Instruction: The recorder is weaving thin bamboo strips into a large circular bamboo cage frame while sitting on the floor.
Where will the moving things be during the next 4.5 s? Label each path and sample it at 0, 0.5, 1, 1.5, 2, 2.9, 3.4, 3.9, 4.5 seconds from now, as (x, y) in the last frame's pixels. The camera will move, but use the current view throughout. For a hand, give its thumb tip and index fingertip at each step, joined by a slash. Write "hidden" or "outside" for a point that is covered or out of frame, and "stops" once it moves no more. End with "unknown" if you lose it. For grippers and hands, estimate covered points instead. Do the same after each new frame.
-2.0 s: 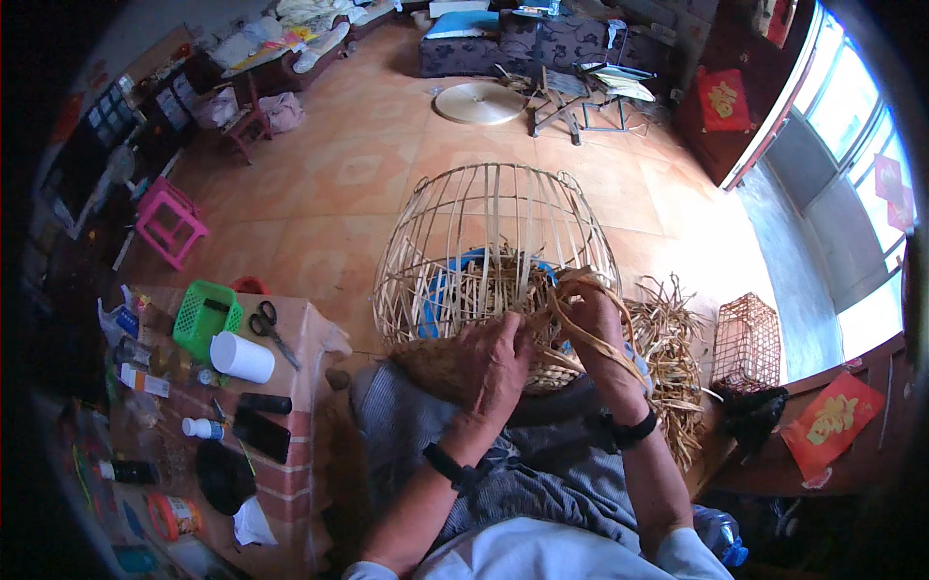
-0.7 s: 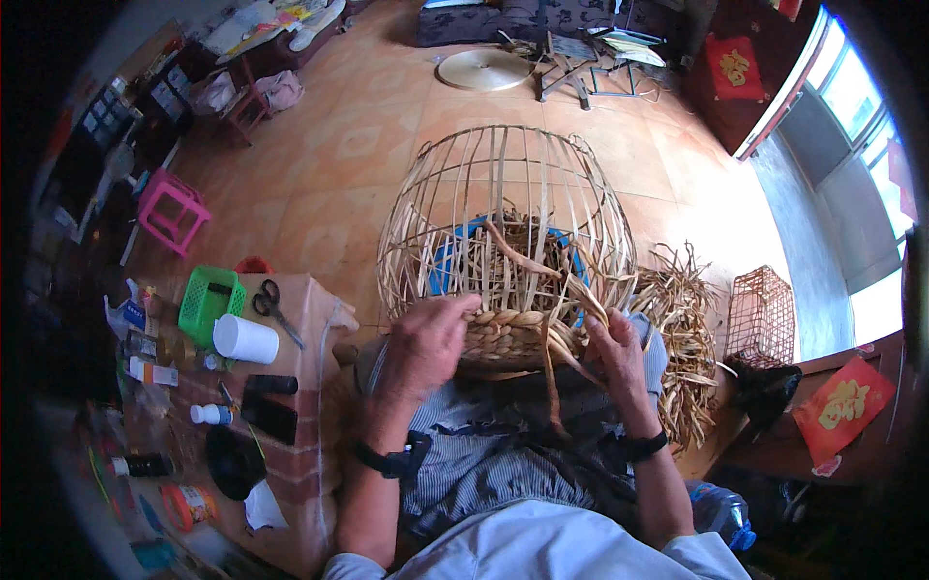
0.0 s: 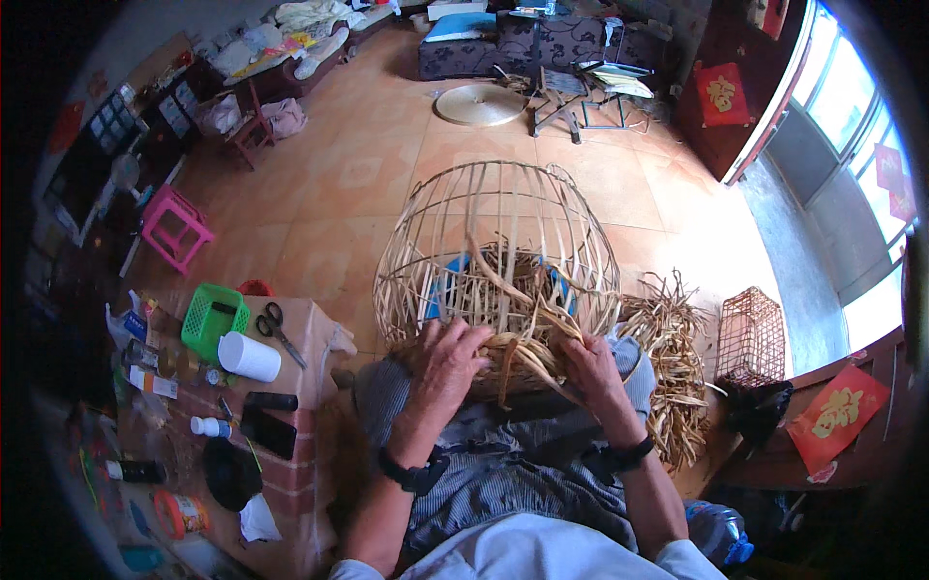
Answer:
bunch of tan weaving strips: (540, 333) (503, 344) (515, 348) (566, 355) (540, 351) (536, 354) (515, 290) (491, 301) (492, 311)
left hand: (483, 363)/(487, 331) (449, 367)/(445, 339) (424, 360)/(432, 334) (467, 350)/(487, 332) (465, 343)/(480, 326) (482, 357)/(483, 334) (484, 345)/(476, 327) (482, 326)/(472, 334) (481, 326)/(473, 332)
right hand: (563, 335)/(552, 349) (564, 343)/(548, 341) (612, 356)/(596, 360) (694, 359)/(681, 354) (512, 390)/(531, 368) (579, 354)/(546, 367) (516, 262)/(511, 267) (485, 263)/(487, 267) (498, 283)/(497, 275)

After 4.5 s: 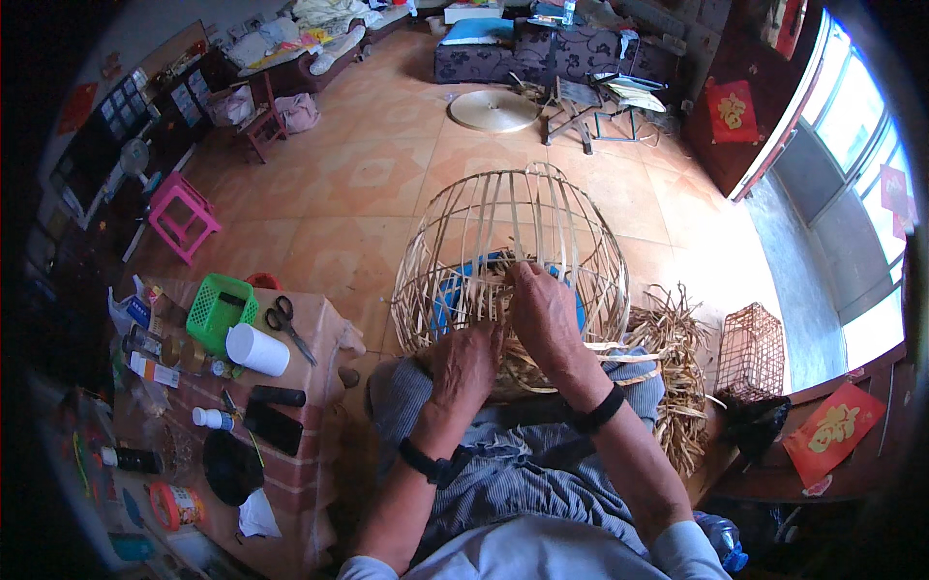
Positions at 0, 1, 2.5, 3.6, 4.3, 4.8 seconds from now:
large round bamboo basket frame: (509, 278) (521, 277) (534, 285) (532, 286) (540, 282) (531, 275)
bunch of tan weaving strips: (508, 316) (514, 332) (547, 360) (526, 371) (548, 370) (545, 362)
single dried tan strip: hidden hidden hidden (636, 433) (708, 392) (588, 363)
left hand: (496, 330)/(487, 335) (493, 332)/(484, 334) (440, 316)/(459, 331) (441, 318)/(447, 326) (470, 341)/(469, 334) (489, 346)/(488, 330)
right hand: (516, 289)/(515, 281) (522, 311)/(523, 292) (601, 340)/(588, 353) (627, 442)/(626, 440) (726, 397)/(729, 403) (585, 376)/(583, 365)

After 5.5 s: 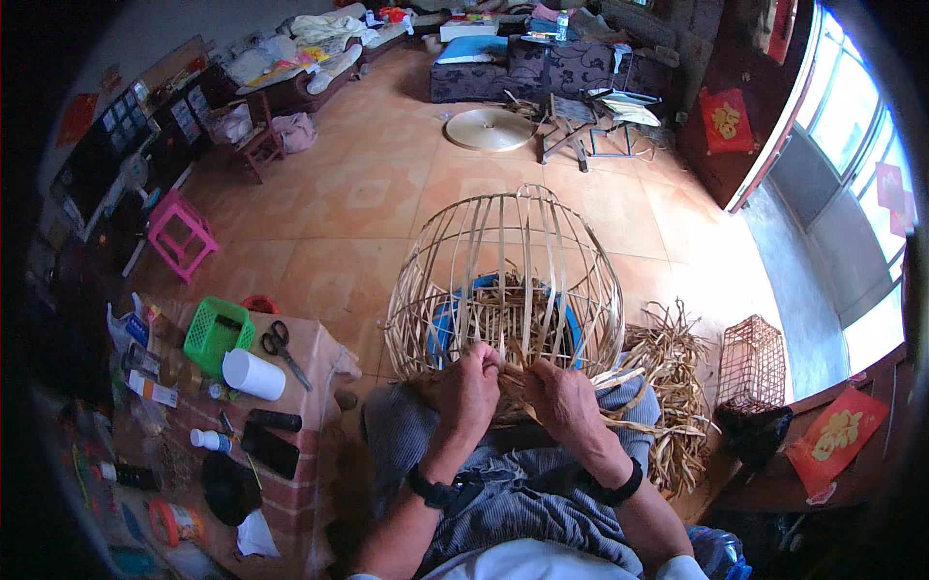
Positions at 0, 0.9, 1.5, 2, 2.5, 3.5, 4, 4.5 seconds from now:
bunch of tan weaving strips: (525, 377) (530, 380) (530, 386) (542, 390) (537, 387) (553, 384) (549, 388) (579, 374)
single dried tan strip: (511, 368) (510, 359) (512, 362) (538, 375) hidden hidden hidden hidden
left hand: (496, 363)/(493, 360) (495, 362)/(497, 333) (498, 365)/(496, 351) (488, 375)/(491, 366) (492, 370)/(501, 352) (496, 369)/(501, 360) (490, 369)/(496, 357) (502, 383)/(502, 364)
right hand: (527, 379)/(536, 381) (521, 359)/(530, 362) (513, 374)/(527, 370) (570, 390)/(583, 394) (533, 414)/(539, 389) (520, 418)/(520, 404) (477, 407)/(476, 415) (690, 371)/(666, 372)

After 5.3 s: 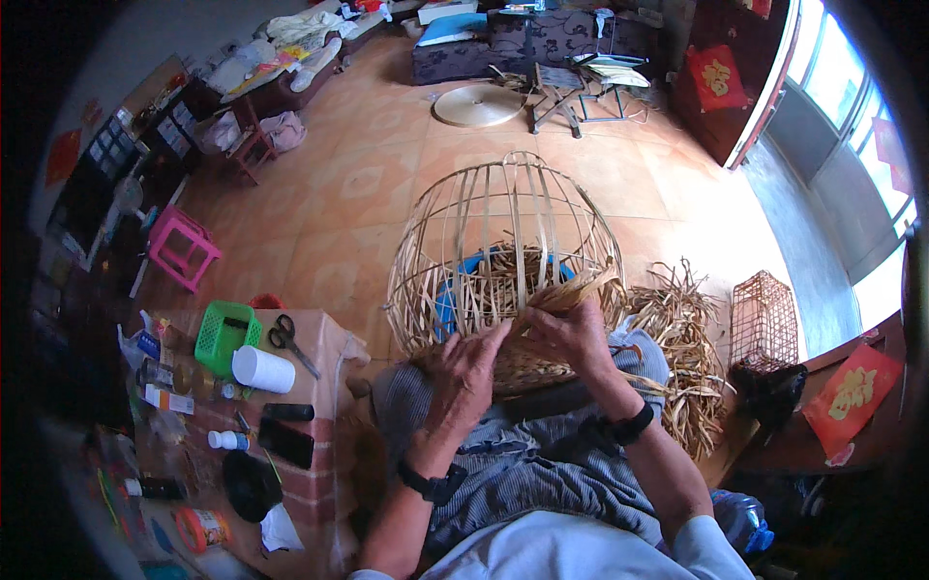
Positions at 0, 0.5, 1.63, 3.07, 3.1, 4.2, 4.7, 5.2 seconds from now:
bunch of tan weaving strips: (559, 297) (514, 290) (550, 323) (522, 337) (523, 331) (558, 338) (537, 337) (528, 340)
left hand: (489, 360)/(503, 322) (491, 371)/(498, 336) (502, 334)/(496, 320) (344, 340)/(347, 335) (345, 340)/(346, 336) (433, 347)/(431, 339) (492, 360)/(485, 331) (481, 349)/(485, 329)
right hand: (529, 311)/(531, 313) (500, 325)/(500, 317) (532, 349)/(535, 334) (564, 341)/(569, 349) (559, 339)/(567, 348) (662, 302)/(647, 307) (525, 348)/(535, 342) (538, 343)/(546, 339)

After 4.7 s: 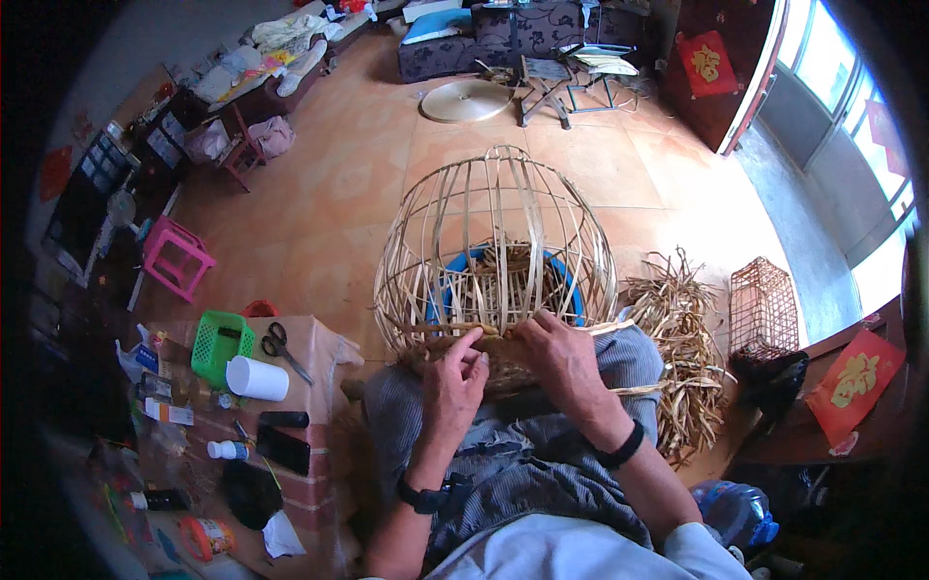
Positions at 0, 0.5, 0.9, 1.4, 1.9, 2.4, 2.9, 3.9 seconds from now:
large round bamboo basket frame: (495, 268) (501, 267) (497, 268) (504, 270) (505, 265) (510, 268) (509, 266) (539, 274)
bunch of tan weaving strips: (530, 336) (521, 340) (534, 341) (533, 344) (531, 347) (531, 347) (540, 344) (541, 360)
left hand: (485, 360)/(477, 331) (472, 350)/(476, 329) (491, 347)/(493, 326) (418, 343)/(426, 327) (478, 344)/(491, 323) (484, 340)/(493, 319) (493, 339)/(502, 320) (459, 329)/(459, 317)
right hand: (517, 348)/(527, 341) (531, 342)/(539, 338) (569, 335)/(573, 339) (586, 328)/(591, 336) (565, 318)/(575, 314) (556, 326)/(569, 322) (562, 348)/(571, 320) (659, 398)/(659, 387)

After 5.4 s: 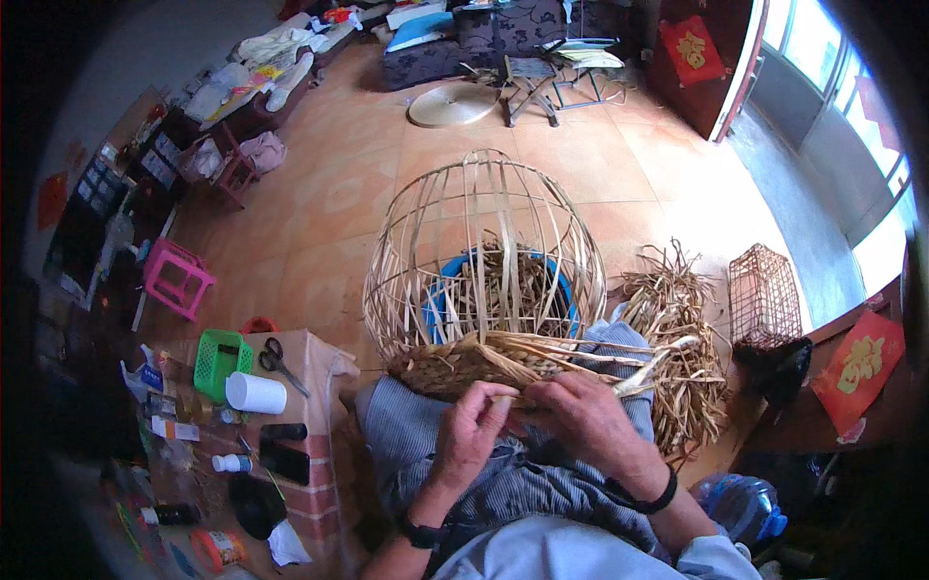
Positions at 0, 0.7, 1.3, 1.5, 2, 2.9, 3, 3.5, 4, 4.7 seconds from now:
large round bamboo basket frame: (483, 275) (466, 276) (463, 277) (487, 268) (502, 265) (498, 257) (495, 258) (486, 269) stops
bunch of tan weaving strips: (544, 352) (535, 350) (544, 357) (582, 355) (562, 367) (576, 356) (563, 356) (520, 351) (529, 370) (541, 353)
single pale dried strip: (617, 386) (589, 353) (581, 352) hidden hidden hidden hidden hidden hidden hidden
left hand: (506, 397)/(510, 394) (475, 336)/(470, 326) (474, 336)/(465, 332) (479, 335)/(477, 327) (445, 347)/(439, 323) (457, 354)/(456, 343) (471, 353)/(470, 342) (468, 343)/(466, 334) (467, 345)/(477, 325) (460, 351)/(483, 332)
right hand: (537, 421)/(536, 398) (518, 342)/(522, 334) (492, 345)/(508, 338) (504, 340)/(510, 336) (471, 352)/(476, 334) (502, 364)/(500, 344) (521, 365)/(525, 337) (532, 343)/(533, 324) (550, 395)/(542, 370) (520, 384)/(527, 366)

